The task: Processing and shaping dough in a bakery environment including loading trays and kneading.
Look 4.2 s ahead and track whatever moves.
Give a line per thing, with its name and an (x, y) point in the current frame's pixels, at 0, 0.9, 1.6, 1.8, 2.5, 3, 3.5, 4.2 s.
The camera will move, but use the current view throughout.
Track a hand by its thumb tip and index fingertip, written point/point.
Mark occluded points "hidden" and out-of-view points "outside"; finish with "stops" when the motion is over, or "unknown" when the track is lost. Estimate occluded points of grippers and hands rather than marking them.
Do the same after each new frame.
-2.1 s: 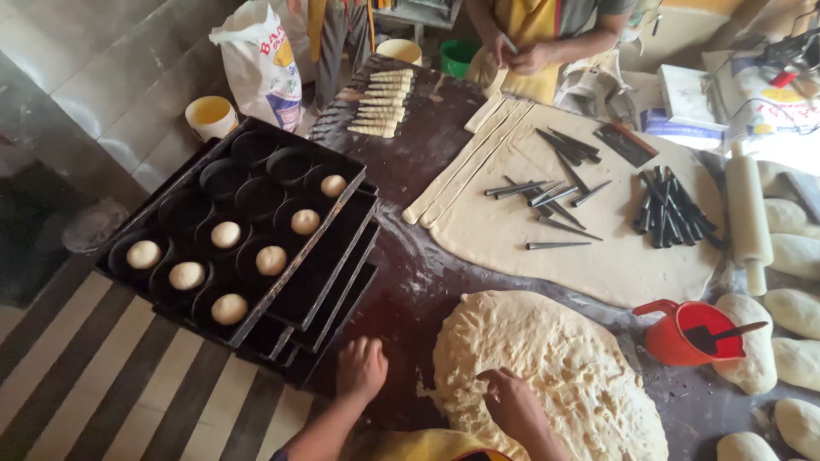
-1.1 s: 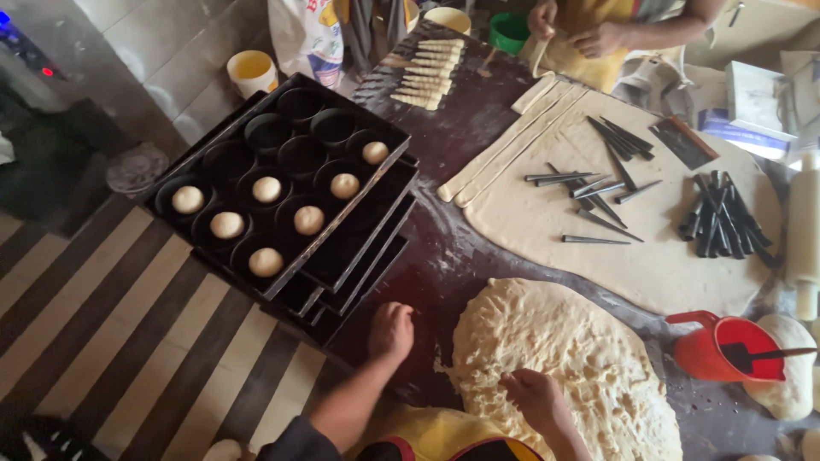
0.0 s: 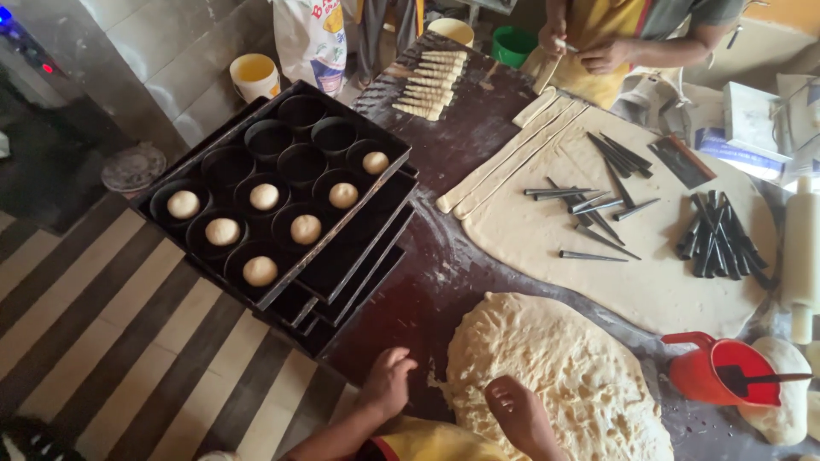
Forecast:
small round dough ball: hidden (275, 111) (313, 160) (306, 159) (299, 169) stops
left hand: (403, 370)/(412, 363) (282, 119)/(261, 88) (312, 163)/(315, 145) (309, 164)/(301, 150) (369, 198)/(373, 174) (422, 358)/(399, 362) (417, 383)/(415, 339) (602, 439)/(622, 402)
right hand: (491, 397)/(490, 391) (505, 386)/(514, 393) (538, 387)/(543, 399) (533, 391)/(538, 401) (448, 363)/(450, 349) (433, 335)/(450, 300) (462, 402)/(484, 361) outside

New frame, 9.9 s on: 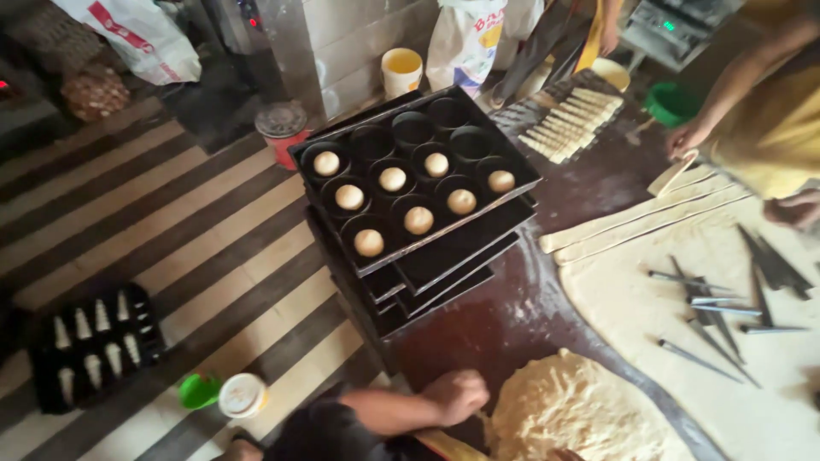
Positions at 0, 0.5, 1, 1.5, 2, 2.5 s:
left hand: (479, 392)/(475, 394) (465, 377)/(467, 377) (460, 348)/(464, 347) (480, 340)/(479, 333) (456, 360)/(469, 367) (509, 396)/(517, 392)

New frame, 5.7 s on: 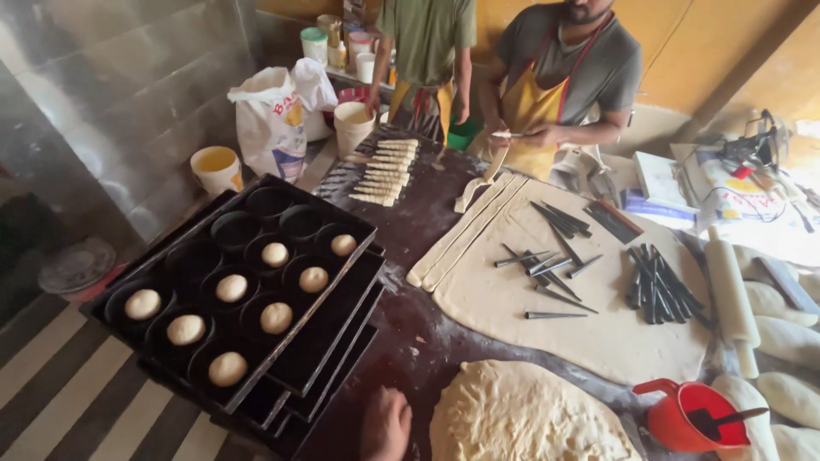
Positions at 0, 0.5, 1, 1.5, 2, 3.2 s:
left hand: (407, 409)/(399, 397) (423, 439)/(417, 432) (422, 426)/(417, 413) outside/(644, 459) outside (432, 443)/(435, 436)

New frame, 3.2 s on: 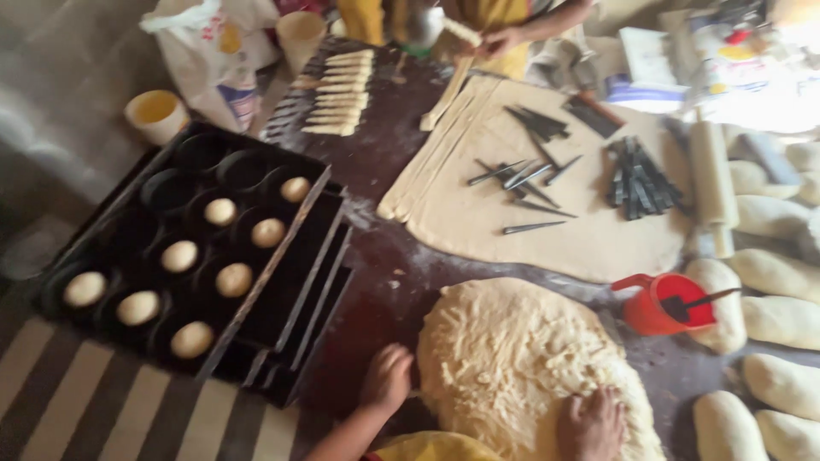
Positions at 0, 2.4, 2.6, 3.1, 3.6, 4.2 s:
small round dough ball: hidden (277, 299) (141, 225) (132, 224) (138, 215) (108, 199)
left hand: (406, 362)/(408, 354) (281, 308)/(280, 278) (151, 232)/(141, 209) (114, 204)/(122, 199) (141, 216)/(138, 205) (122, 206)/(107, 192)

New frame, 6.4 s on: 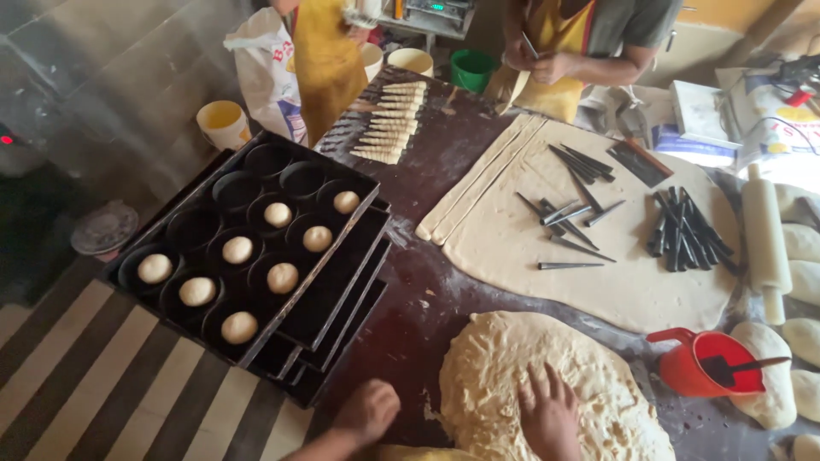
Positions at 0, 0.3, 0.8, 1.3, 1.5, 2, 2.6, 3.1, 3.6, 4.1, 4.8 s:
small round dough ball: hidden hidden hidden hidden (389, 383) (206, 208) (195, 227) (203, 218) (208, 201) (383, 359) hidden
left hand: (397, 401)/(394, 403) (414, 380)/(409, 367) (403, 387)/(400, 384) (390, 408)/(395, 404) (384, 387)/(390, 372) (210, 216)/(210, 197) (169, 209)/(177, 195) (192, 199)/(196, 193) (203, 191)/(188, 183) (381, 358)/(377, 350) (402, 394)/(401, 390)
right hand: (519, 388)/(524, 371) (511, 407)/(517, 397) (502, 431)/(536, 372) (518, 431)/(533, 384) (539, 406)/(543, 388) (538, 396)/(535, 388) (554, 398)/(556, 408) (503, 410)/(530, 377) (508, 409)/(526, 370) (513, 386)/(531, 364) (527, 388)/(537, 371)

